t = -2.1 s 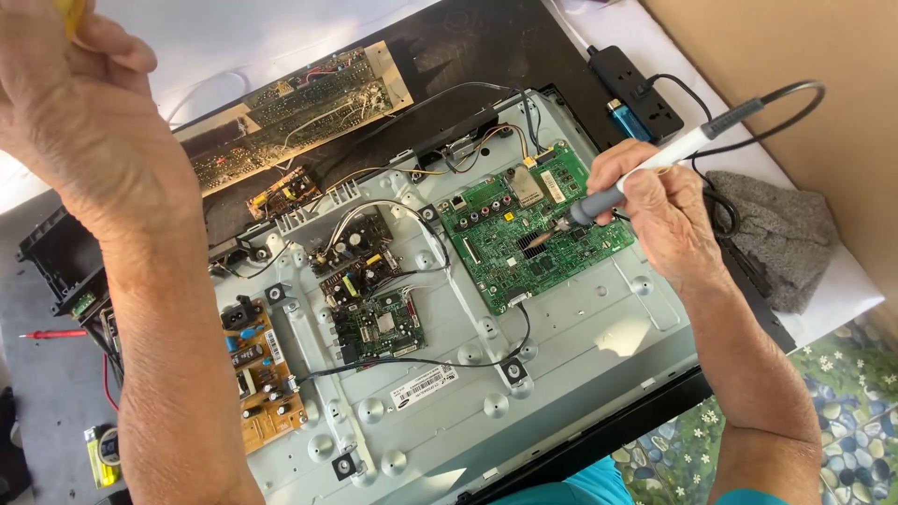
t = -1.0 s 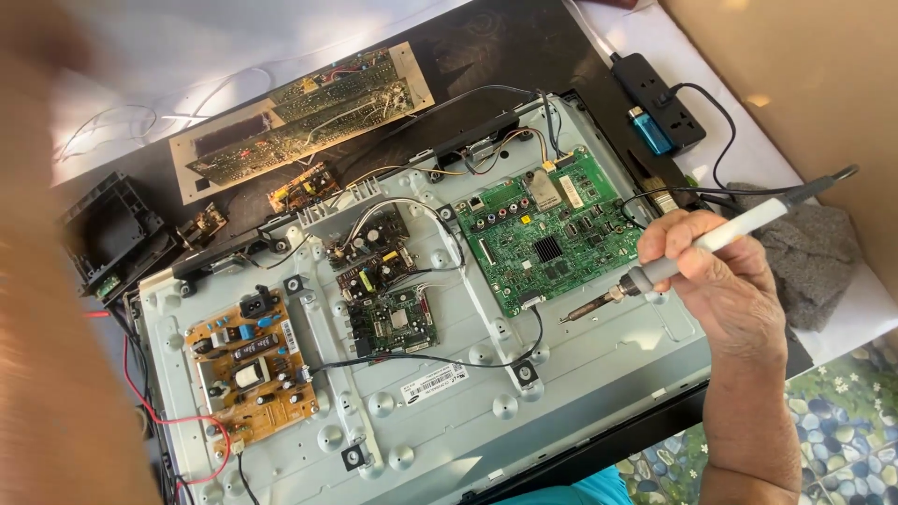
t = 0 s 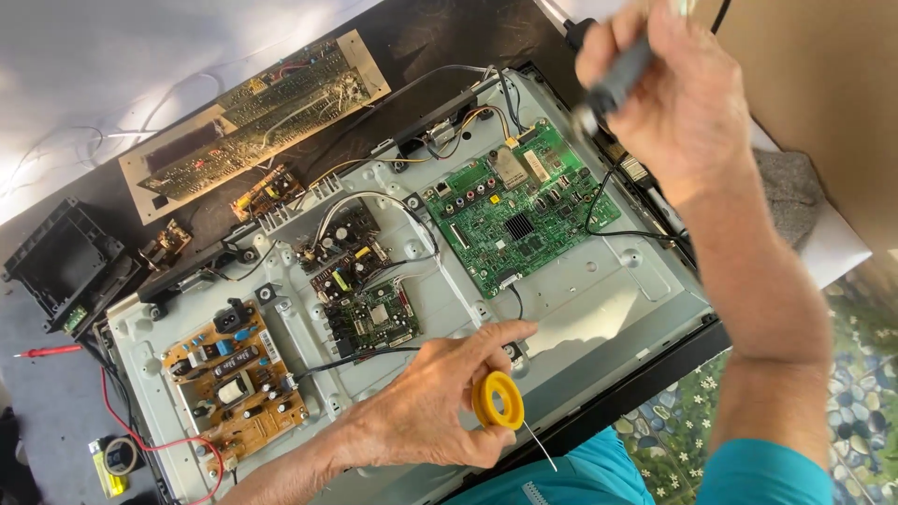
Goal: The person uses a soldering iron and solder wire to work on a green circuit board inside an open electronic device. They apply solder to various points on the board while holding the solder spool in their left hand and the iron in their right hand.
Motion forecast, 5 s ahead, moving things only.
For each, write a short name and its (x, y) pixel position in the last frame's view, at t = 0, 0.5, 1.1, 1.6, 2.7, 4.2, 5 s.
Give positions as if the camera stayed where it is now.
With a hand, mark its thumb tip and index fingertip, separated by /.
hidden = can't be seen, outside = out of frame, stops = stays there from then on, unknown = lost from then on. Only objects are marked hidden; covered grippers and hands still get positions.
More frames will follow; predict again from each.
white and grey soldering iron: (643, 53) outside (678, 160) (655, 176) (503, 259) (508, 272) (520, 258)
yellow solder wire spool: (498, 401) (10, 175) (633, 451) (432, 261) (451, 290) (440, 282) (435, 260)
left hand: (498, 427)/(531, 328) (31, 183)/(19, 156) (637, 474)/(667, 418) (447, 273)/(436, 244) (464, 311)/(457, 264) (440, 267)/(446, 253) (438, 246)/(442, 233)
right hand: (654, 21)/(632, 43) outside (660, 179)/(661, 205) (613, 203)/(614, 233) (480, 280)/(484, 280) (497, 274)/(499, 274) (524, 260)/(523, 254)

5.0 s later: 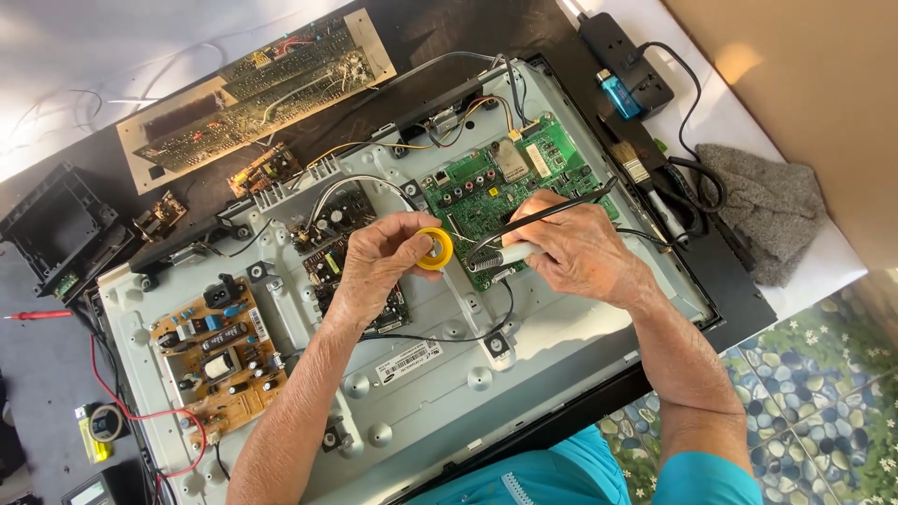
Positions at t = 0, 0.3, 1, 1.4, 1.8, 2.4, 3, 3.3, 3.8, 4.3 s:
white and grey soldering iron: (516, 251) (520, 241) (674, 198) (600, 189) (596, 217) (575, 218) (567, 216) (565, 220) stops
yellow solder wire spool: (431, 248) (431, 243) (425, 232) (427, 224) (443, 226) stops
left hand: (435, 234)/(440, 221) (431, 229)/(436, 216) (421, 223)/(423, 208) (418, 218)/(424, 201) (438, 224)/(441, 206) (433, 230)/(436, 212) (435, 232)/(440, 215) (435, 232)/(438, 214) (432, 229)/(435, 211) (431, 226)/(434, 208)
right hand: (520, 253)/(520, 248) (522, 239)/(525, 239) (681, 204)/(612, 173) (549, 200)/(556, 176) (549, 204)/(561, 195) (527, 208)/(539, 197) (522, 207)/(533, 198) (522, 213)/(531, 200) (519, 218)/(528, 203) (516, 219)/(525, 200)

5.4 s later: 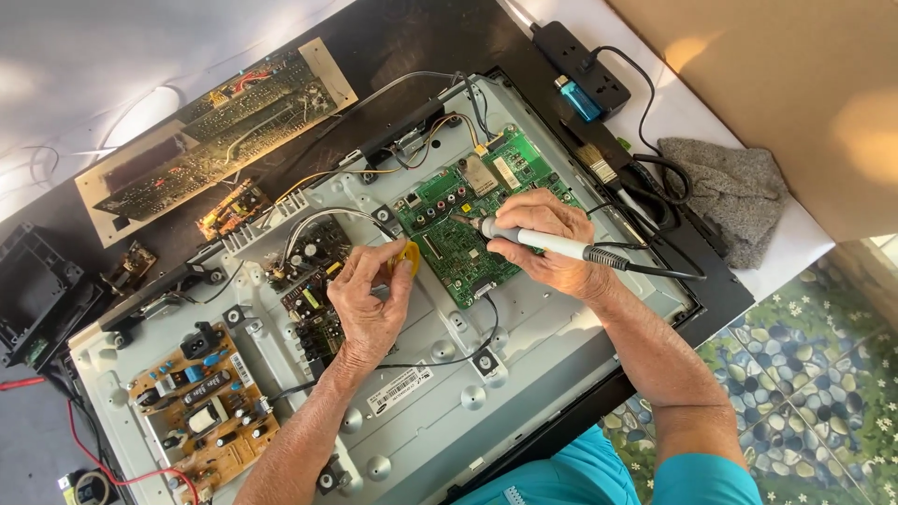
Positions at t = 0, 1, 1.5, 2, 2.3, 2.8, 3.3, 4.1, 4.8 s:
white and grey soldering iron: (536, 238) (542, 232) (533, 237) (534, 238) (533, 240) (534, 242) (527, 252) (532, 274) (546, 271)
left hand: (405, 258)/(403, 242) (406, 262)/(408, 251) (403, 260)/(404, 245) (401, 259)/(401, 246) (403, 258)/(403, 246) (401, 259)/(400, 246) (398, 258)/(398, 244) (385, 258)/(387, 236) (397, 260)/(397, 239)
right hand: (488, 234)/(496, 221) (493, 226)/(503, 214) (486, 230)/(493, 219) (488, 233)/(494, 220) (485, 234)/(493, 221) (486, 236)/(493, 223) (482, 244)/(485, 235) (481, 256)/(498, 258) (501, 244)/(510, 249)

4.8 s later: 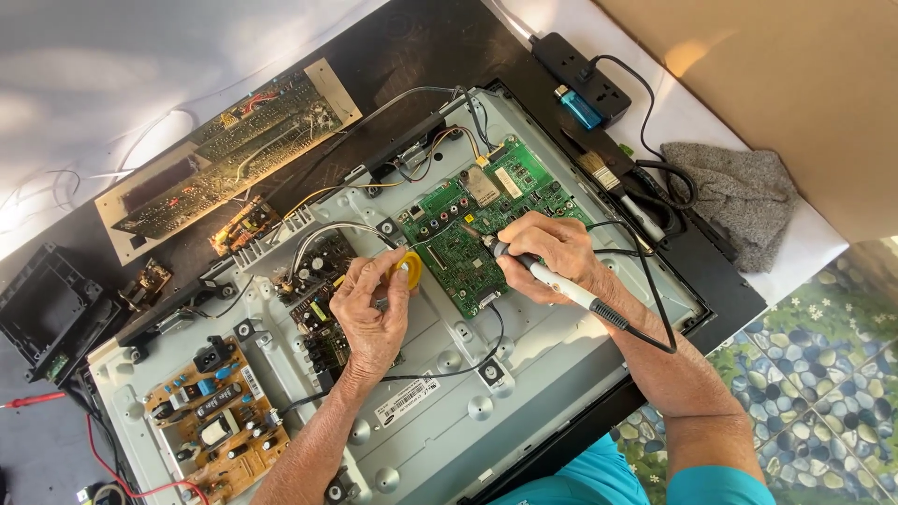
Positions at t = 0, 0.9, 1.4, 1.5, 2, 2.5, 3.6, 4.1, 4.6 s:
white and grey soldering iron: (549, 278) (538, 292) (541, 287) (536, 288) (530, 286) (531, 292) (527, 296) (548, 284) (543, 284)
right hand: (504, 252)/(513, 257) (485, 268)/(505, 269) (495, 265)/(507, 268) (490, 266)/(505, 267) (485, 268)/(500, 269) (481, 270)/(497, 271) (483, 271)/(504, 280) (503, 255)/(513, 264) (499, 254)/(511, 263)

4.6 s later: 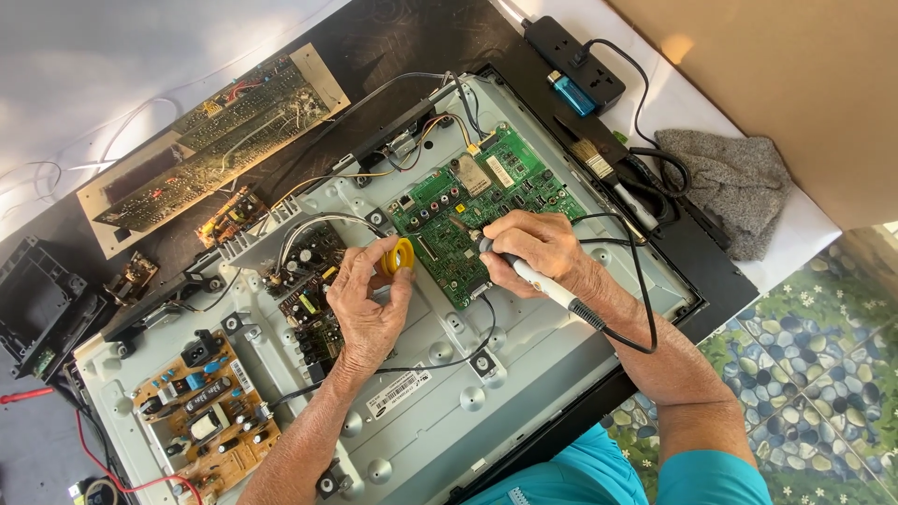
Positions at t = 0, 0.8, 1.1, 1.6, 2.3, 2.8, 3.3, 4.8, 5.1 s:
right hand: (487, 246)/(499, 255) (487, 250)/(499, 260) (483, 252)/(497, 262) (484, 255)/(499, 266) (483, 258)/(498, 268) (481, 261)/(500, 276) (481, 262)/(502, 274) (490, 258)/(506, 266) (490, 259)/(506, 265)

